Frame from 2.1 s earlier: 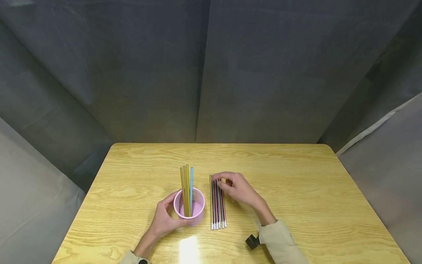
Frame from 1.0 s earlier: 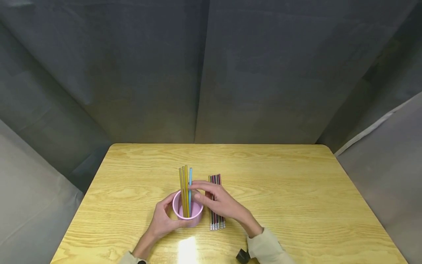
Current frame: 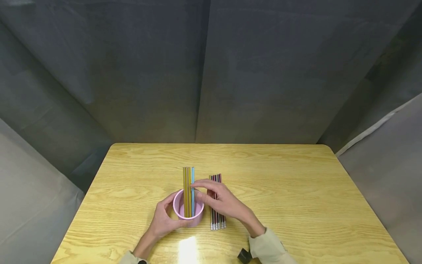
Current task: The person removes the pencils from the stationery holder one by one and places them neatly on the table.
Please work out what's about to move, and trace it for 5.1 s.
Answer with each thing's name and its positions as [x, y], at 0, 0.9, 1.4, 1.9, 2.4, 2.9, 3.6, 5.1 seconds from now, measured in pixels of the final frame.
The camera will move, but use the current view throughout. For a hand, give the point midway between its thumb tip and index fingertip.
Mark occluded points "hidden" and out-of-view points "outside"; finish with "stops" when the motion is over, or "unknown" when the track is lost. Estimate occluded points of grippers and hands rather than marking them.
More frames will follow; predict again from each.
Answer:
light blue pencil: [193, 191] [196, 187] [197, 186] [205, 178] [213, 174] [220, 173] [225, 186] [225, 200]
right hand: [204, 189] [206, 185] [208, 183] [216, 175] [224, 169] [229, 167] [231, 174] [233, 186]

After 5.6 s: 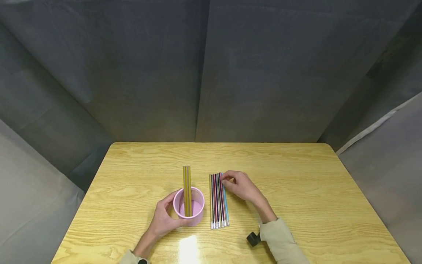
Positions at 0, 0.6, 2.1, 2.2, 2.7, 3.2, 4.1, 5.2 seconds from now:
yellow pencil: [190, 191] [190, 191] [190, 191] [190, 191] [190, 191] [192, 190] [198, 186] [215, 176]
right hand: [230, 180] [220, 181] [201, 189] [201, 189] [200, 191] [202, 191] [209, 182] [227, 168]

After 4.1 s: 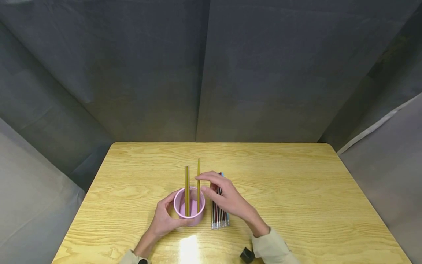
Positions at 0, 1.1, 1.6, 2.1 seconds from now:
yellow pencil: [198, 186] [215, 176] [223, 174] [224, 180]
right hand: [209, 183] [228, 168] [234, 165] [234, 169]

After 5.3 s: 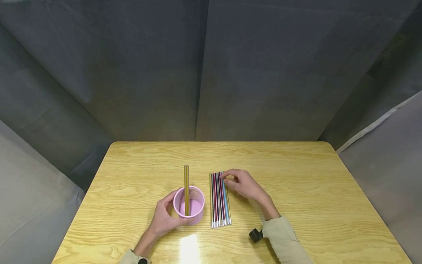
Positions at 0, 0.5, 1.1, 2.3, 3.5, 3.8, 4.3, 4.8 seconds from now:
yellow pencil: [188, 190] [188, 190] [188, 190] [193, 191] [201, 187] [202, 185] [207, 180] [211, 176]
right hand: [231, 178] [221, 177] [206, 184] [204, 187] [212, 181] [214, 179] [218, 174] [223, 170]

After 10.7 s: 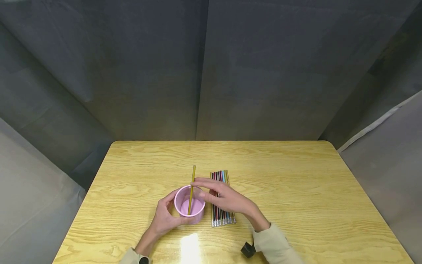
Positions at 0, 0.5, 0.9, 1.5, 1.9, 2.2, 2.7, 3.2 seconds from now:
yellow pencil: [192, 190] [192, 190] [194, 188] [200, 184] [204, 181] [209, 178] [220, 175] hidden
right hand: [206, 188] [205, 189] [207, 186] [212, 181] [216, 176] [221, 173] [231, 168] unknown

